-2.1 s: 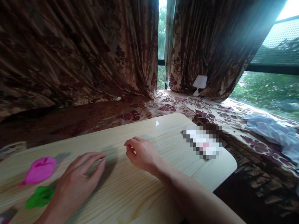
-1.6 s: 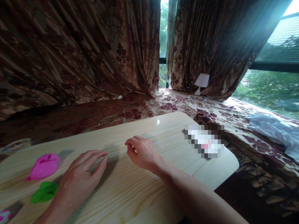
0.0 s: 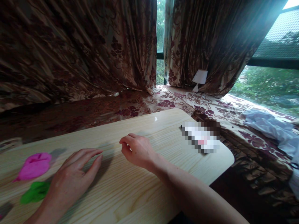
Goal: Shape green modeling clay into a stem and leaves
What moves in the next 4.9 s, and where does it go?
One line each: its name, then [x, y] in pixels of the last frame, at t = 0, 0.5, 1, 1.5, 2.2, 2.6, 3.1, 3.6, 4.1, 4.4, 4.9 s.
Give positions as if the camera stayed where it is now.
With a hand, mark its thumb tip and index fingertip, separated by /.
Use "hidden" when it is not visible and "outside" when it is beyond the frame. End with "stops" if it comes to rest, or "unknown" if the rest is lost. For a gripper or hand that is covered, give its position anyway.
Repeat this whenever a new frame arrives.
green modeling clay: [35, 193] [35, 193] [35, 193] [35, 193] [35, 193] [35, 193] [35, 193] [35, 193] [35, 193] [39, 188] [109, 150]
left hand: [101, 160]/[102, 153] [101, 160]/[102, 153] [102, 161]/[102, 153] [101, 160]/[102, 153] [100, 160]/[102, 153] [100, 160]/[102, 153] [100, 160]/[102, 154] [101, 160]/[102, 153] [43, 184]/[51, 172] [45, 191]/[53, 176] [106, 144]/[114, 145]
right hand: [125, 145]/[120, 144] [125, 145]/[120, 144] [125, 145]/[120, 144] [124, 145]/[120, 144] [125, 145]/[120, 144] [125, 145]/[120, 144] [124, 145]/[120, 145] [125, 145]/[119, 144] [126, 147]/[120, 149] [126, 148]/[120, 149] [111, 158]/[113, 150]

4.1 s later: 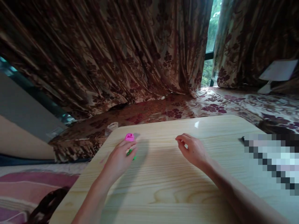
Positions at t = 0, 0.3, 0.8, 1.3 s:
green modeling clay: [131, 153] [133, 151] [171, 140] [169, 139]
left hand: [137, 149]/[138, 144] [136, 153]/[138, 146] [168, 135]/[172, 137] [170, 138]/[171, 138]
right hand: [181, 141]/[176, 141] [181, 142]/[176, 142] [173, 146]/[173, 140] [178, 146]/[179, 133]

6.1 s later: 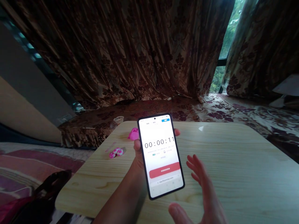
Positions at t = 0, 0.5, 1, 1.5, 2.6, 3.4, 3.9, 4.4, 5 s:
green modeling clay: hidden hidden [164, 144] [166, 140] [172, 142] [171, 145] [174, 147] [177, 143] [175, 141]
black smartphone: [161, 156] [163, 149] [210, 153] [277, 155] [283, 167] stops
left hand: [137, 138]/[170, 128] [144, 137]/[169, 126] [167, 130]/[173, 130] [168, 130]/[171, 129] [172, 140]/[176, 141] [168, 137]/[170, 150] [169, 139]/[174, 149] [171, 139]/[174, 148] [173, 142]/[174, 138]
right hand: [171, 197]/[195, 158] [160, 170]/[181, 139] [214, 171]/[227, 141] [280, 168]/[291, 150] [173, 147]/[171, 143] [172, 150]/[170, 140] [172, 152]/[171, 139] [176, 146]/[174, 142] [178, 143]/[175, 138]

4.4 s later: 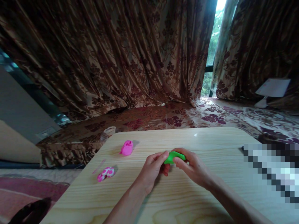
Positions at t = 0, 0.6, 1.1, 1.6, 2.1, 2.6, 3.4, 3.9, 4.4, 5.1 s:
green modeling clay: [174, 157] [172, 154] [173, 161] [170, 153] [170, 155] [172, 159] [163, 151] [180, 160] [158, 174] [165, 168]
left hand: [168, 153]/[171, 163] [170, 157]/[171, 151] [173, 157]/[175, 155] [170, 155]/[170, 155] [168, 154]/[170, 155] [174, 162]/[178, 164] [171, 150]/[170, 149] [180, 148]/[184, 141] [157, 144]/[167, 135] [156, 147]/[174, 142]
right hand: [174, 160]/[172, 155] [176, 157]/[172, 151] [176, 155]/[173, 155] [173, 162]/[170, 157] [177, 154]/[173, 156] [176, 163]/[170, 150] [183, 148]/[178, 145] [182, 145]/[178, 133] [158, 179]/[153, 155] [161, 171]/[159, 147]

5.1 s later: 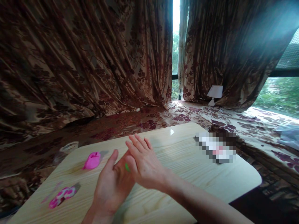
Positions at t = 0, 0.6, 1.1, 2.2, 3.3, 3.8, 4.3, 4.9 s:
green modeling clay: [128, 167] hidden hidden hidden [118, 171] [125, 165] [131, 160] hidden
left hand: [120, 150]/[138, 143] [118, 147]/[133, 138] [121, 149]/[135, 140] [126, 153]/[137, 143] [121, 145]/[133, 136] unknown
right hand: [121, 169]/[120, 150] [103, 194]/[105, 163] [119, 170]/[117, 150] [118, 172]/[112, 157] [119, 189]/[106, 170] [124, 169]/[116, 153] [132, 164]/[125, 151] [130, 170]/[121, 157]

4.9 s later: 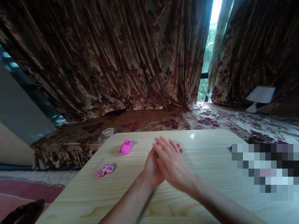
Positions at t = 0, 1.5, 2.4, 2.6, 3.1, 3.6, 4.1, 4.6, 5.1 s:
right hand: [161, 165]/[153, 151] [173, 168]/[169, 155] [174, 164]/[170, 159] [173, 171]/[168, 157] [174, 165]/[171, 163] [175, 165]/[170, 162] [173, 165]/[167, 161] stops

